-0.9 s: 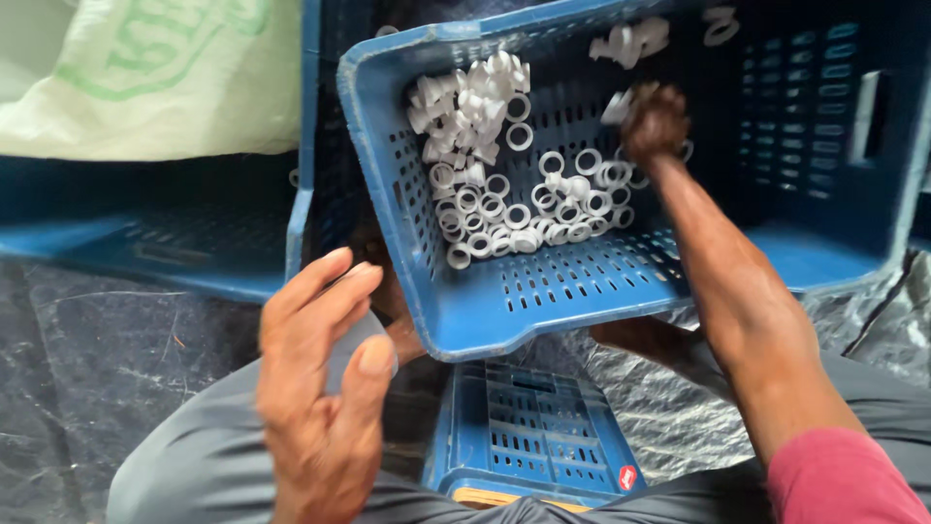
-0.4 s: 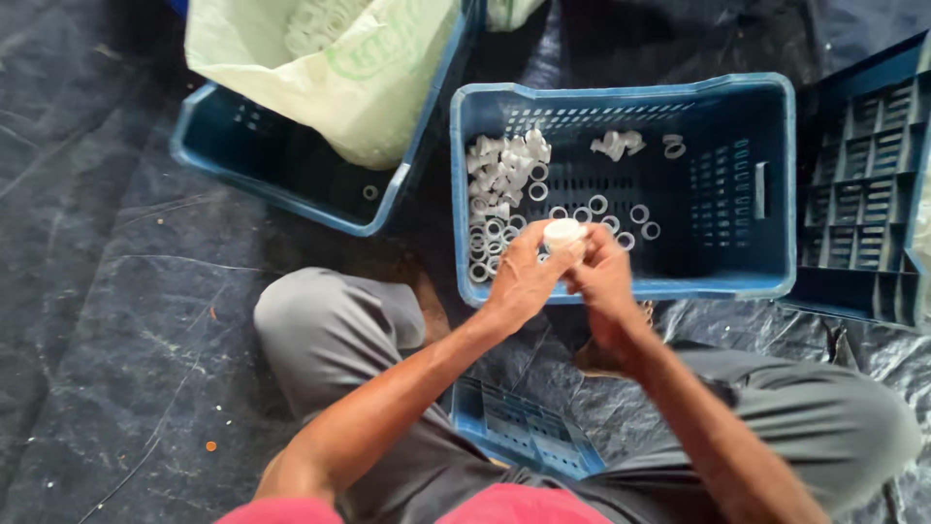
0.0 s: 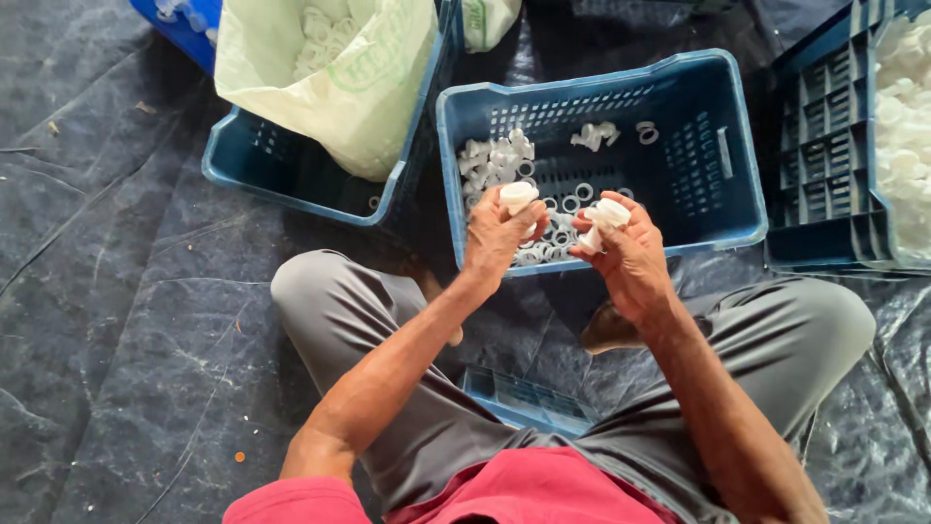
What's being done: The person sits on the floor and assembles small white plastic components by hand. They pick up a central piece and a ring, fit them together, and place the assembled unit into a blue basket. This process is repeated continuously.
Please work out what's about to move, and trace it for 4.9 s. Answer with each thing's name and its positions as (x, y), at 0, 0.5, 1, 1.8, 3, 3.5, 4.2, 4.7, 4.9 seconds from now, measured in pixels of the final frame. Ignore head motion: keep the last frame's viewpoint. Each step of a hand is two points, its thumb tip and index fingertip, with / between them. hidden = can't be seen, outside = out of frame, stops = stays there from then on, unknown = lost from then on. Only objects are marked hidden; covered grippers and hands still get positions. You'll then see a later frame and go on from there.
white plastic central piece: (605, 218) (578, 217) (566, 236) (563, 251) (547, 223) (555, 228) (555, 243) hidden hidden
white plastic central piece: (518, 196) hidden hidden hidden hidden hidden hidden (500, 227) (533, 230)
left hand: (541, 203)/(532, 187) (547, 226)/(542, 229) (561, 246)/(547, 240) (562, 257)/(541, 250) (541, 235)/(519, 232) (549, 242)/(524, 236) (555, 254)/(541, 239) (514, 237)/(504, 194) (546, 246)/(526, 179)
right hand: (603, 220)/(605, 197) (578, 227)/(588, 203) (582, 236)/(566, 223) (586, 220)/(575, 234) (608, 243)/(578, 215) (596, 241)/(569, 205) (561, 238)/(551, 231) (834, 209)/(796, 196) (695, 210)/(669, 210)

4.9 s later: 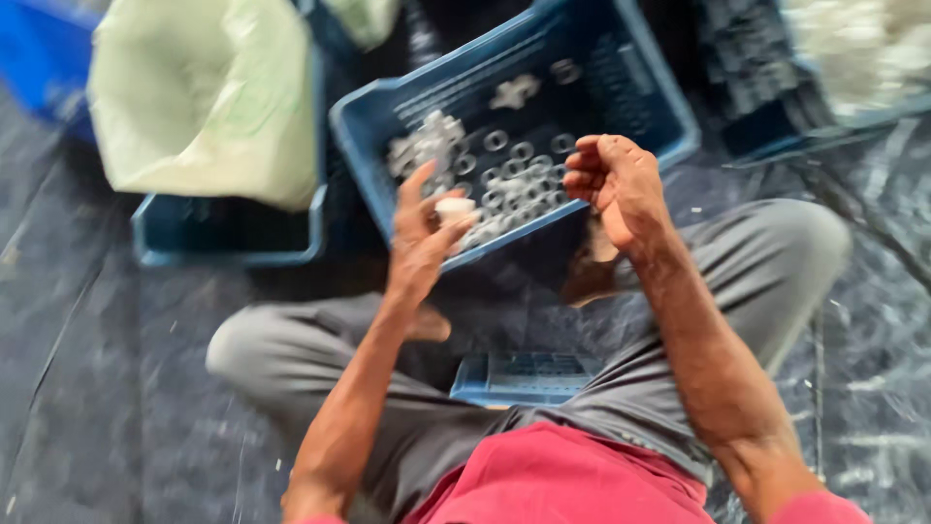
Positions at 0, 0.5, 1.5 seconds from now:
white plastic central piece: (455, 213) (484, 231) (483, 215)
left hand: (473, 224)/(432, 165) (496, 249)/(472, 177) (487, 224)/(469, 223)
right hand: (606, 139)/(585, 147) (498, 221)/(492, 220) (518, 212)/(505, 203)

